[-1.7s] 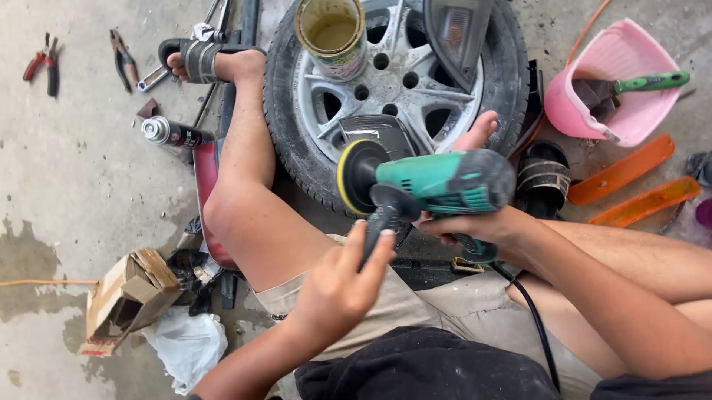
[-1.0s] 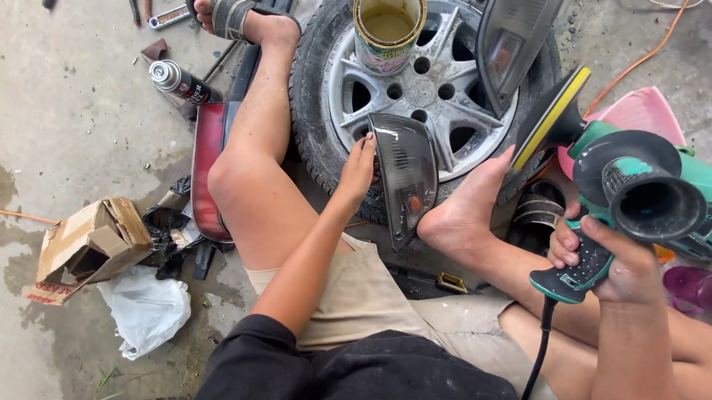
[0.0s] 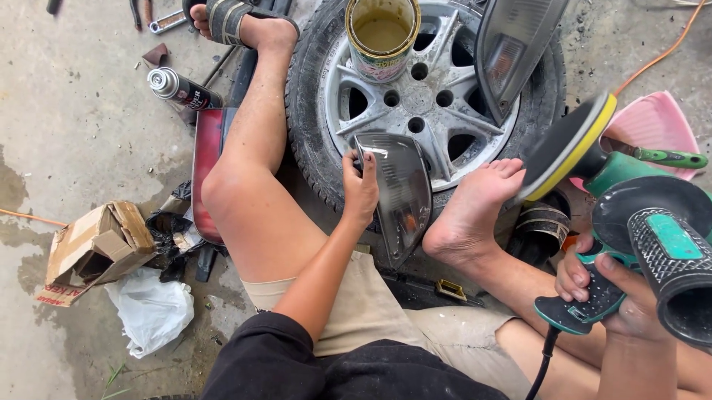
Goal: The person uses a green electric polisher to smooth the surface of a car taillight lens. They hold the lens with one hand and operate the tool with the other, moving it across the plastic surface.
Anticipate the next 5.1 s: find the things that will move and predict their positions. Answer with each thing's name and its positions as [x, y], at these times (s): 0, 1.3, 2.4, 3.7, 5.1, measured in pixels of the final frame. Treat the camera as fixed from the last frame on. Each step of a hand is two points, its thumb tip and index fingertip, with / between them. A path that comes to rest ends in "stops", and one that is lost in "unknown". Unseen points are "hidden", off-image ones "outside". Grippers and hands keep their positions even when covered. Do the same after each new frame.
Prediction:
green electric polisher: [634, 200] [613, 210] [563, 241] [593, 221] [625, 214]
smoked car light lens: [396, 194] [386, 204] [402, 202] [395, 193] [418, 239]
left hand: [367, 155]/[366, 155] [319, 178]/[364, 150] [381, 205]/[376, 182] [357, 144]/[363, 160] [408, 177]/[413, 202]
right hand: [598, 258]/[579, 252] [587, 274]/[568, 264] [524, 280]/[529, 299] [569, 275]/[546, 268] [600, 270]/[577, 260]

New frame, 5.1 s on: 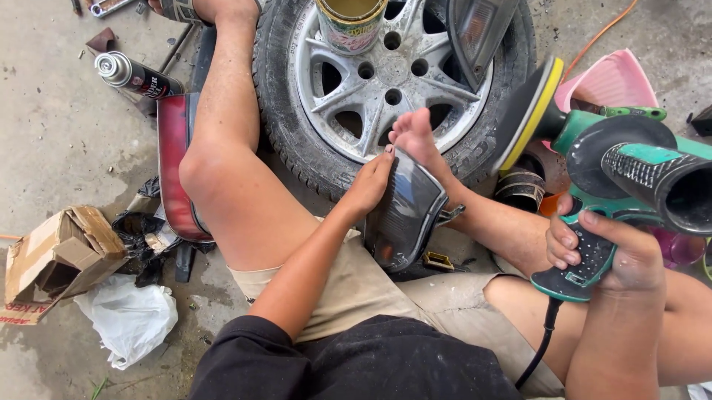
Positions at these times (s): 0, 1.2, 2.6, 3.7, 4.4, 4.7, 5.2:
green electric polisher: [606, 161] [619, 166] [615, 164] [621, 145] [608, 142] [606, 145] [623, 158]
smoked car light lens: [405, 211] [378, 126] [386, 122] stops
left hand: [390, 148]/[397, 175] [438, 79]/[402, 86] [413, 47]/[401, 74] [420, 35]/[368, 31] [351, 30]/[354, 41] [371, 53]/[367, 23] [404, 166]/[421, 149]
right hand: [586, 217]/[563, 212] [591, 220]/[566, 216] [590, 220]/[562, 217] [592, 199]/[566, 198] [585, 202]/[558, 198] [582, 201]/[556, 198] [592, 212]/[566, 207]

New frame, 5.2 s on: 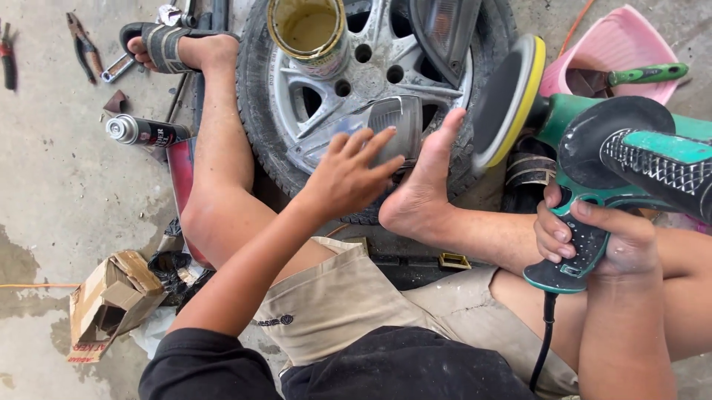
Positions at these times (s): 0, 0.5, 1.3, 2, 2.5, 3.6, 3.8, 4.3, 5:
green electric polisher: [606, 144] [609, 145] [611, 146] [612, 145] [609, 145] [595, 144] [588, 144] [578, 140] [510, 115]
left hand: [388, 179]/[401, 160] [400, 198]/[409, 159] [401, 194]/[406, 157] [399, 195]/[410, 153] [404, 212]/[431, 162] [389, 185]/[370, 128] [390, 193]/[369, 137] [399, 202]/[377, 148] [261, 139]/[320, 97]
right hand: [579, 209]/[554, 203] [579, 213]/[554, 208] [580, 213]/[556, 207] [582, 213]/[557, 207] [581, 211]/[554, 205] [573, 207]/[549, 204] [570, 206]/[546, 203] [559, 200]/[538, 200] [483, 172]/[489, 176]

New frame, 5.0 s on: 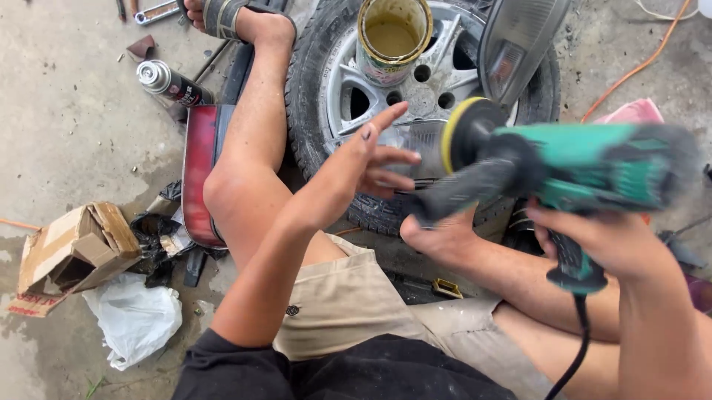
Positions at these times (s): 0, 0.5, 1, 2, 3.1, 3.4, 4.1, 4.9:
green electric polisher: [567, 167] [446, 131] [485, 131] [537, 120] [502, 170] [506, 178] [504, 191] [504, 191]
left hand: [369, 128]/[406, 104] [380, 195]/[372, 151] [415, 186]/[408, 143] [467, 149]/[464, 120] [431, 205]/[440, 169] [433, 218]/[442, 183] [433, 225]/[443, 189] [429, 226]/[439, 191]
right hand: [528, 211]/[532, 216] [457, 169]/[474, 177] [485, 177]/[487, 174] [508, 163]/[508, 165] [484, 212]/[487, 217] [485, 218]/[488, 225] [481, 227]/[485, 235] [481, 228]/[486, 234]

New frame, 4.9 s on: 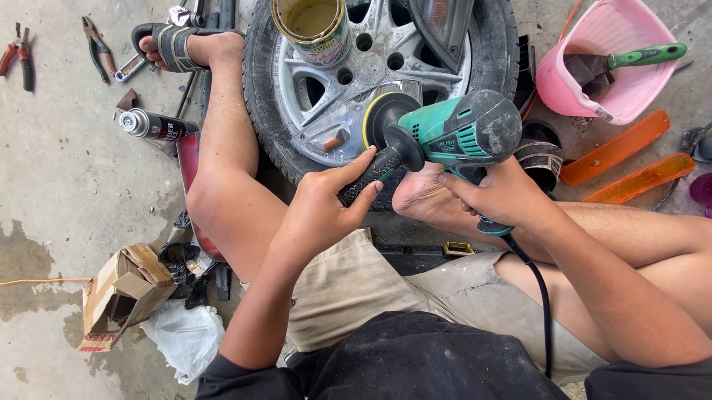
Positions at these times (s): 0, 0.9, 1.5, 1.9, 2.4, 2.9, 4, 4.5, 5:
green electric polisher: [447, 133] [394, 112] [393, 159] [361, 184] [402, 174] [407, 173] [417, 152] [353, 164] [379, 155]
left hand: [374, 187]/[376, 151] [334, 180]/[328, 145] [337, 212]/[330, 177] [309, 222]/[303, 188] [323, 186]/[334, 153] [328, 176]/[341, 143] [337, 153]/[344, 116] [284, 196]/[283, 162] [308, 179]/[309, 145]
right hand: [443, 177]/[452, 183] [416, 149]/[415, 142] [407, 200]/[404, 190] [371, 237]/[370, 205] [389, 224]/[389, 218] [383, 225]/[385, 209] [389, 206]/[391, 221] [365, 233]/[376, 181] [385, 229]/[391, 187]

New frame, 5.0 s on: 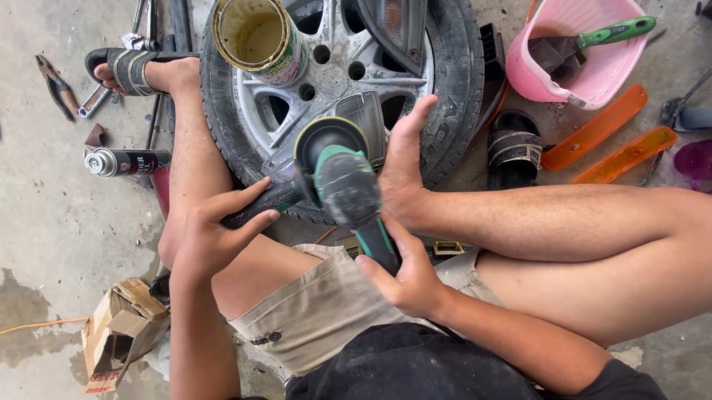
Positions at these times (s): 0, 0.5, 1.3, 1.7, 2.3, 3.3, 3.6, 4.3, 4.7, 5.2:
green electric polisher: [343, 180] [322, 179] [335, 132] [291, 187] [329, 183] [384, 52] [393, 48] [361, 76] [428, 95] [507, 81]
smoked car light lens: [339, 131] [339, 131] [339, 131] [339, 131] [339, 131] [339, 131] [339, 131] [339, 131] [339, 131] [274, 159]
left hand: [273, 214]/[269, 179] [274, 223]/[263, 192] [275, 189]/[261, 151] [265, 229]/[261, 206] [290, 226]/[283, 201] [307, 118]/[310, 90] [319, 110]/[326, 87] [280, 169]/[256, 117] [160, 179]/[113, 135] [317, 186]/[227, 143]
right hand: [358, 256]/[360, 210] [359, 264]/[363, 197] [385, 220]/[385, 154] [325, 260]/[328, 201] [374, 259]/[374, 199] [439, 146]/[436, 83] [447, 138]/[439, 79] [433, 220]/[427, 191] [412, 199]/[414, 191] [458, 197]/[466, 200]

